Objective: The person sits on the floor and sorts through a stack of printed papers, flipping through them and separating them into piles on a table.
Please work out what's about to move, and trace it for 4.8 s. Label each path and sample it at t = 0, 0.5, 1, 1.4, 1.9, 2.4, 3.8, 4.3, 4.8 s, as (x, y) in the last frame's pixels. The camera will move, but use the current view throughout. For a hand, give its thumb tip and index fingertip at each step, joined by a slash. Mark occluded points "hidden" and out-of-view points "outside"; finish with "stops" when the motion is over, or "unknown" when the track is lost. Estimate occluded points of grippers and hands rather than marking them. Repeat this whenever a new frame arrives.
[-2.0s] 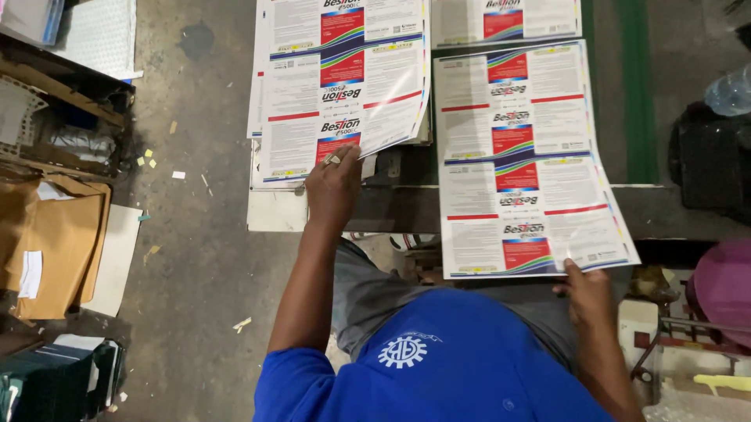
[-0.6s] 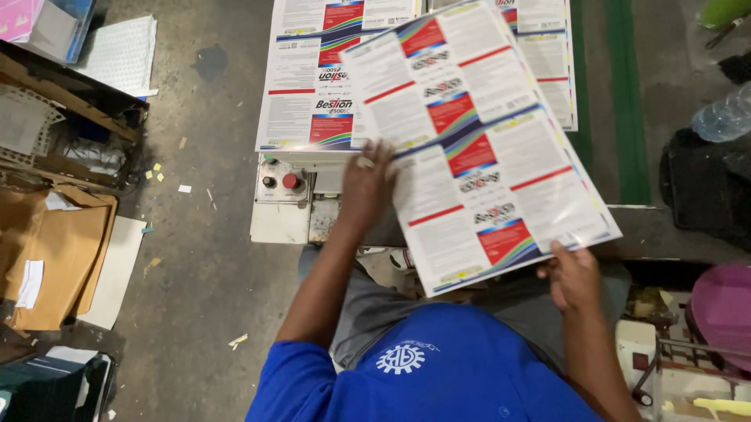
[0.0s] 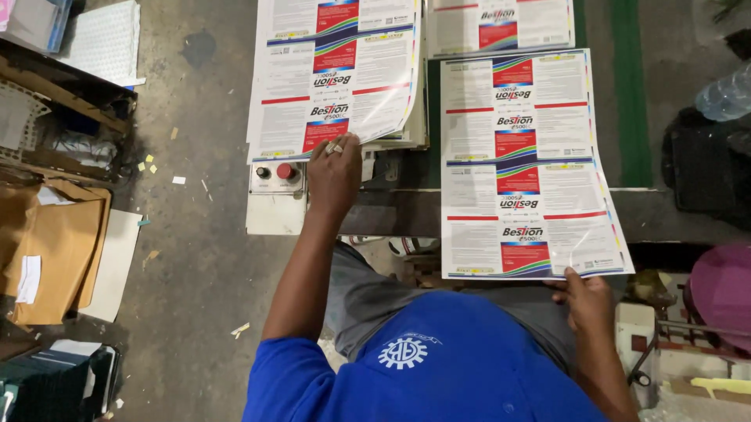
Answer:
printed label sheet: (518, 162) (494, 111) (506, 45) (506, 45) (506, 45) hidden hidden hidden hidden
printed label sheet: (336, 39) (342, 59) (393, 105) (459, 123) (521, 163) (501, 117) (498, 28) hidden hidden
printed label sheet: hidden hidden (273, 33) (273, 33) (332, 35) (337, 65) (520, 165) (501, 130) (513, 26)
printed label sheet: hidden hidden hidden hidden hidden hidden (335, 30) (347, 56) (364, 71)
left hand: (355, 149)/(355, 139) (368, 174)/(367, 166) (467, 236)/(466, 216) (377, 151)/(369, 127) (342, 143)/(343, 133) (364, 170)/(363, 160) (349, 150)/(348, 134) (369, 176)/(368, 164) (415, 202)/(417, 182)
right hand: (569, 270)/(563, 266) (541, 196)/(539, 193) (480, 228)/(472, 220) (553, 230)/(550, 223) (577, 270)/(574, 264) (552, 208)/(550, 201) (590, 273)/(589, 266) (554, 232)/(554, 223) (518, 232)/(517, 219)

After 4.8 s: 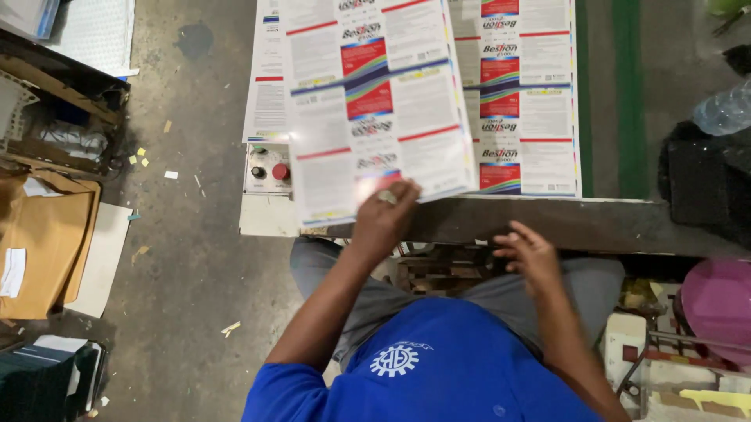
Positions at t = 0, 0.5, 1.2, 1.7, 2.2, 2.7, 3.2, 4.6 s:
printed label sheet: (367, 80) (444, 120) (511, 171) (499, 121) (525, 56) (525, 56) (525, 56) hidden
printed label sheet: (270, 41) (270, 41) (344, 44) (348, 70) (395, 115) (477, 137) (506, 173) (485, 54)
printed label sheet: hidden hidden hidden hidden (278, 34) (278, 34) (330, 32) (427, 126)
left hand: (411, 206)/(414, 185) (408, 179)/(408, 159) (352, 157)/(351, 144) (365, 179)/(365, 161) (468, 239)/(463, 210) (382, 153)/(355, 116) (351, 149)/(351, 136) (402, 173)/(401, 160)
right hand: (513, 236)/(512, 223) (537, 228)/(537, 218) (568, 279)/(568, 272) (547, 212)/(547, 208) (477, 234)/(473, 225) (559, 248)/(558, 242) (569, 276)/(566, 271) (530, 233)/(524, 225)

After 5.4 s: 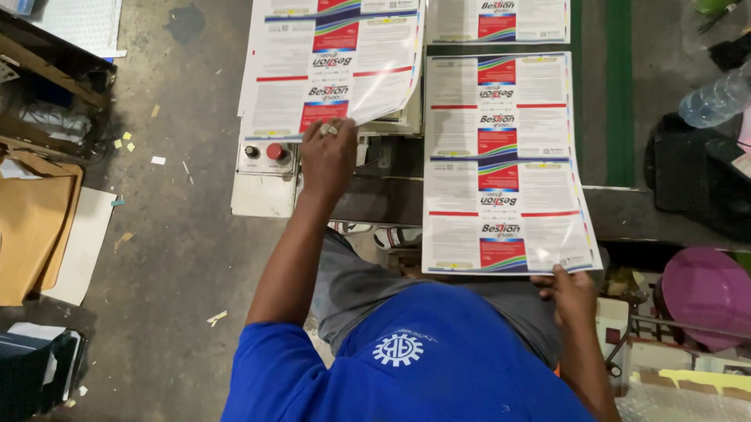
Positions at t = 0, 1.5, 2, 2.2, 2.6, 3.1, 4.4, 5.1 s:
printed label sheet: (499, 159) (500, 14) (500, 14) (500, 14) hidden hidden hidden hidden
printed label sheet: (337, 19) (462, 129) (506, 157) (496, 153) (493, 98) (510, 8) (510, 8) hidden
printed label sheet: hidden (326, 6) (326, 6) (326, 6) (333, 17) (365, 55) (503, 124) (475, 50)
printed label sheet: hidden hidden hidden hidden hidden (262, 12) (342, 23) (392, 92)
left hand: (351, 132)/(351, 124) (388, 148)/(381, 123) (354, 128)/(331, 92) (350, 126)/(340, 96) (344, 137)/(345, 123) (411, 187)/(423, 171) (370, 148)/(368, 141) (457, 227)/(458, 206)
right hand: (557, 267)/(553, 261) (545, 239)/(543, 234) (569, 267)/(562, 262) (555, 256)/(551, 252) (537, 185)/(535, 177) (490, 211)/(487, 198) (536, 221)/(538, 211) (482, 231)/(476, 215)

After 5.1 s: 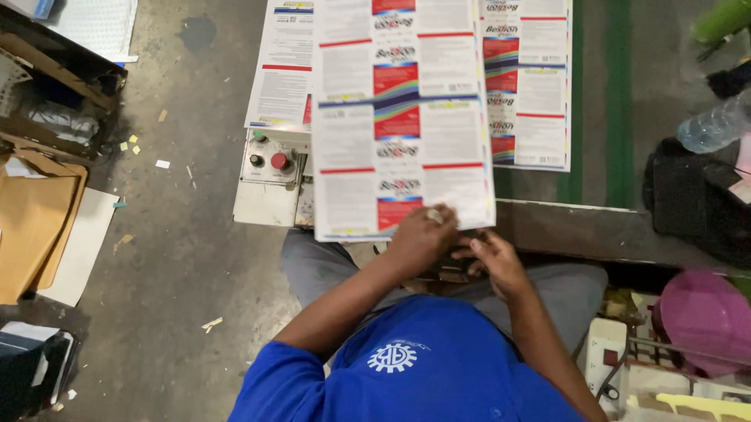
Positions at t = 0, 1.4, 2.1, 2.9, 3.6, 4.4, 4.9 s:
printed label sheet: (397, 102) (487, 144) (489, 78) (489, 78) hidden hidden hidden
printed label sheet: (287, 29) (332, 30) (359, 100) (497, 205) (497, 121) (572, 69) (572, 69)
printed label sheet: hidden hidden (253, 115) (253, 115) (324, 49) (394, 49) (492, 176)
left hand: (454, 237)/(456, 216) (358, 145)/(358, 134) (419, 201)/(421, 186) (379, 144)/(379, 117) (355, 135)/(357, 130) (398, 141)/(403, 125) (440, 192)/(440, 167)
right hand: (478, 243)/(472, 227) (548, 230)/(548, 221) (483, 224)/(479, 212) (575, 297)/(573, 286) (556, 186)/(551, 179) (500, 230)/(493, 214) (548, 253)/(555, 238)

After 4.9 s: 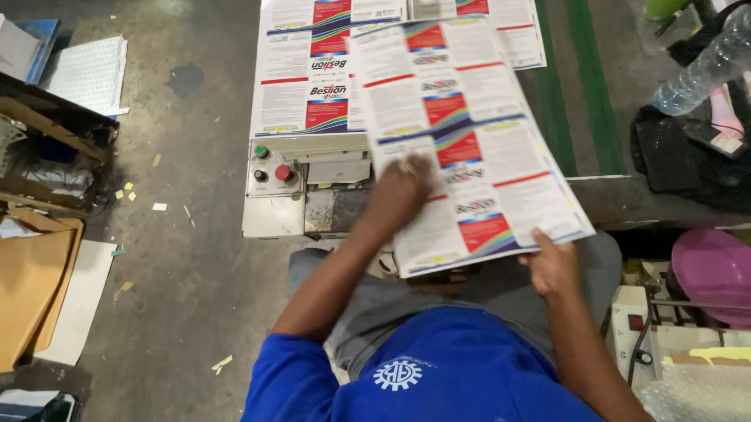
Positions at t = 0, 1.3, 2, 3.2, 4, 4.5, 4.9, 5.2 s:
printed label sheet: (453, 129) outside outside hidden hidden hidden hidden hidden
printed label sheet: (329, 29) (352, 5) (456, 51) (515, 74) outside outside outside hidden
printed label sheet: hidden hidden (333, 25) (359, 34) outside outside outside (507, 26)
left hand: (423, 185)/(420, 162) (361, 124)/(356, 122) (430, 160)/(430, 142) (372, 143)/(370, 133) (372, 142)/(373, 122) (418, 112)/(426, 89) (500, 134)/(505, 104) (409, 110)/(386, 77)
right hand: (535, 231)/(540, 216) (522, 124)/(528, 122) (518, 173)/(516, 163) (553, 181)/(550, 174) (512, 35)/(510, 34) (478, 101)/(470, 92) (515, 124)/(513, 116) (562, 136)/(560, 133)

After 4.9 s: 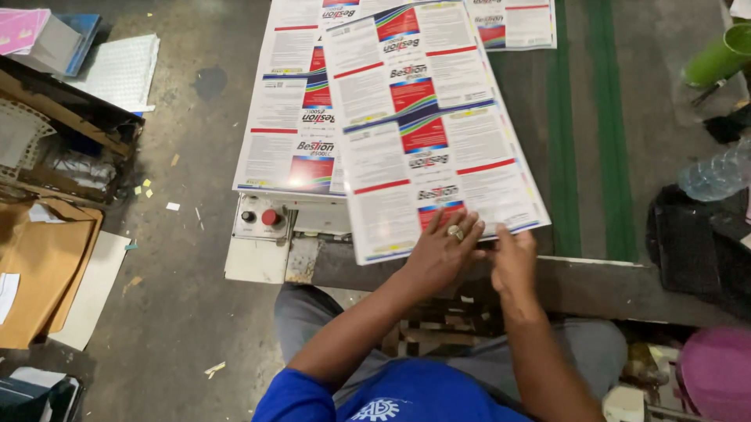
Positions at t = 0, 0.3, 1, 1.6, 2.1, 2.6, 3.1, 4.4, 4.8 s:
printed label sheet: (419, 115) (499, 123) (493, 63) outside outside hidden hidden hidden hidden
printed label sheet: (311, 76) (311, 76) (341, 67) (338, 64) (472, 122) (493, 103) (491, 50) hidden hidden
printed label sheet: hidden hidden hidden hidden (324, 85) (329, 77) (335, 86) (494, 115) (496, 78)
left hand: (470, 251)/(477, 222) (375, 211)/(353, 176) (350, 207)/(343, 185) (353, 182)/(358, 163) (391, 201)/(385, 181) (344, 194)/(350, 179) (341, 195)/(343, 191) (360, 202)/(352, 179) (342, 187)/(344, 179)
right hand: (499, 225)/(500, 213) (556, 236)/(555, 231) (538, 129)/(538, 126) (466, 186)/(464, 175) (533, 227)/(533, 221) (539, 177)/(538, 171) (525, 151)/(529, 144) (545, 192)/(549, 184) (543, 157)/(541, 157)

